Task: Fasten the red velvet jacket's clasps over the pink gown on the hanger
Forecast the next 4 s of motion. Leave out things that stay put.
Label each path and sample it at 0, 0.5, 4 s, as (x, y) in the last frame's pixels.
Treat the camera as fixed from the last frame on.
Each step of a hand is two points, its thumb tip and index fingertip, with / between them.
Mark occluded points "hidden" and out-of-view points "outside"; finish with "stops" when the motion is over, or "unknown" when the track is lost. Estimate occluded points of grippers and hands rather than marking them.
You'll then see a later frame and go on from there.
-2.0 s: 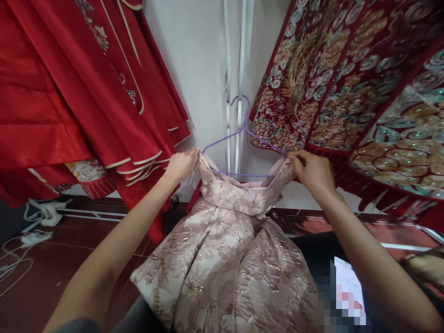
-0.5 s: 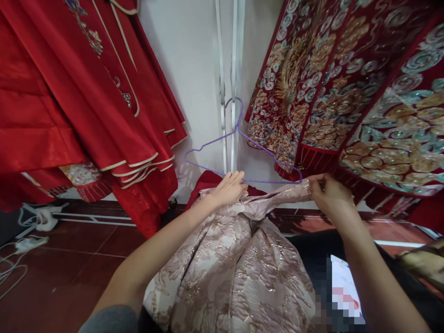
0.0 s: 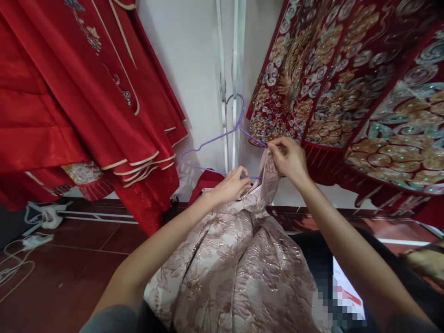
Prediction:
pink brocade gown: (232, 254) (229, 250) (223, 252)
red velvet jacket: (205, 183) (205, 183) (237, 165)
left hand: (251, 186)/(248, 187) (178, 164)/(179, 166) (194, 154)/(196, 152)
right hand: (272, 145)/(268, 146) (272, 144)/(270, 146) (279, 152)/(276, 152)

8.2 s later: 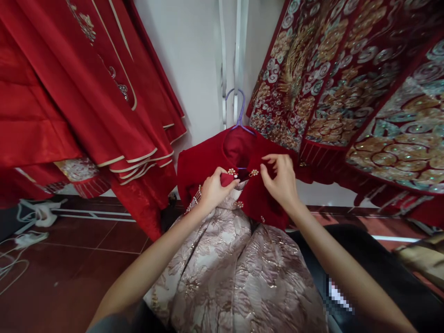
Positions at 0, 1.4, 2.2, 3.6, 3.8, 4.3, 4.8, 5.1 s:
red velvet jacket: (243, 176) (240, 184) (240, 186) (238, 179) stops
left hand: (237, 180)/(228, 177) (235, 176)/(234, 173) (237, 175)/(236, 175) (226, 204)/(231, 199) (244, 216)/(249, 210) (221, 206)/(221, 207) (211, 196)/(209, 190) (213, 194)/(211, 188)
right hand: (263, 165)/(262, 157) (239, 171)/(238, 167) (242, 175)/(241, 168) (258, 191)/(261, 178) (233, 197)/(232, 180) (230, 199)/(223, 190) (223, 195)/(218, 189) (222, 194)/(217, 189)

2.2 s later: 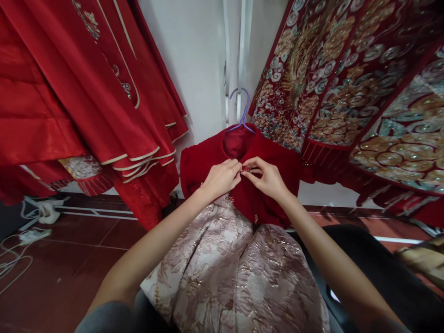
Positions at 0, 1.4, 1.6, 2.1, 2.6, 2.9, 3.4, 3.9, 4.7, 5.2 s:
red velvet jacket: (243, 185) (241, 177) (241, 175) (238, 176) stops
left hand: (239, 174)/(238, 174) (229, 203)/(233, 198) (246, 215)/(251, 209) (224, 205)/(223, 206) (213, 194)/(211, 188) (215, 193)/(213, 187) (213, 193)/(213, 188) (220, 211)/(216, 210) (216, 212)/(216, 209) (217, 208)/(217, 208)
right hand: (245, 174)/(243, 167) (261, 190)/(263, 177) (236, 196)/(234, 179) (232, 197)/(225, 189) (225, 194)/(220, 188) (224, 193)/(219, 188) (222, 191)/(218, 187) (237, 212)/(236, 208) (224, 211)/(225, 212) (228, 210)/(225, 206)

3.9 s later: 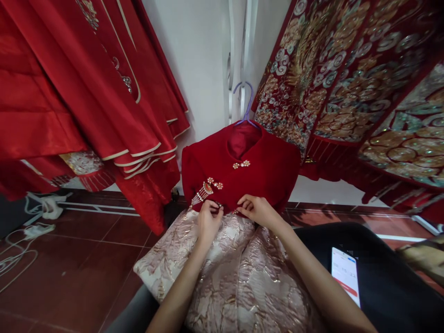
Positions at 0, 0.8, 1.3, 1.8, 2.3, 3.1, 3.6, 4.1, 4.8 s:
left hand: (221, 208)/(218, 207) (218, 209)/(218, 206) (219, 204)/(219, 205) (221, 209)/(220, 205) (220, 209)/(220, 205) (206, 206)/(202, 200) (221, 208)/(221, 206) (223, 209)/(221, 210) (216, 188)/(216, 181)
right hand: (240, 209)/(238, 205) (226, 208)/(227, 209) (229, 207)/(227, 203) (226, 205)/(223, 203) (226, 206)/(223, 204) (236, 195)/(232, 193) (230, 206)/(227, 203) (226, 210)/(226, 207) (244, 218)/(244, 215)

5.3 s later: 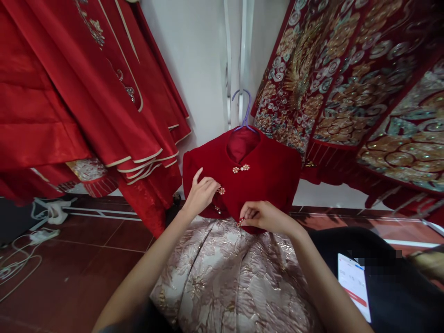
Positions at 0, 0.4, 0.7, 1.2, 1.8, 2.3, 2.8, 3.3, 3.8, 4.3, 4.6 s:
pink brocade gown: (232, 272) (232, 272) (232, 272) (232, 272) (232, 272) (232, 272) (232, 272) (235, 251) (236, 251) (234, 260) (238, 261)
red velvet jacket: (241, 180) (242, 181) (244, 180) (245, 179) (246, 162) (244, 155) (244, 155) (194, 191) stops
left hand: (219, 188)/(222, 189) (223, 186)/(227, 181) (241, 170)/(241, 167) (243, 173)/(248, 171) (212, 163)/(213, 168) (202, 154)/(212, 137) (190, 149)/(191, 143) (186, 159)/(189, 153) (193, 151)/(194, 155) (214, 193)/(210, 195) (245, 182)/(241, 181)
right hand: (242, 223)/(242, 220) (251, 226)/(251, 223) (255, 216)/(258, 217) (255, 193)/(255, 184) (255, 182)/(259, 167) (256, 189)/(275, 171) (276, 153)/(291, 150) (288, 152)/(289, 150) (301, 154)/(299, 154) (297, 192)/(298, 193) (288, 177)/(288, 176)

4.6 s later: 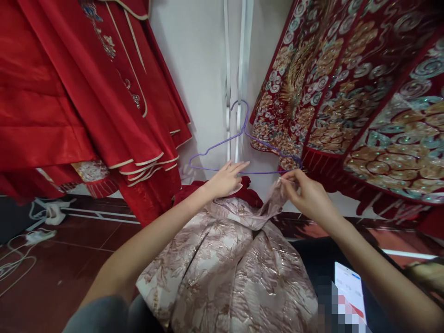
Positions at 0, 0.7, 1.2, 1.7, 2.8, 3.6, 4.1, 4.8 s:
pink brocade gown: (230, 261) (230, 263) (229, 258) (228, 254) stops
red velvet jacket: (194, 192) (194, 192) (194, 192) (194, 192) (194, 192) (215, 166) (219, 173) (239, 166)
left hand: (242, 186)/(239, 185) (244, 190)/(240, 191) (245, 186)/(243, 188) (181, 168)/(182, 171) (188, 158)/(192, 159) (207, 136)/(204, 137) (203, 144)/(200, 146) (191, 141)/(190, 142)
right hand: (283, 182)/(283, 181) (316, 181)/(312, 178) (277, 154)/(273, 152) (276, 152)/(275, 149) (281, 150)/(274, 150) (282, 151)/(277, 156) unknown

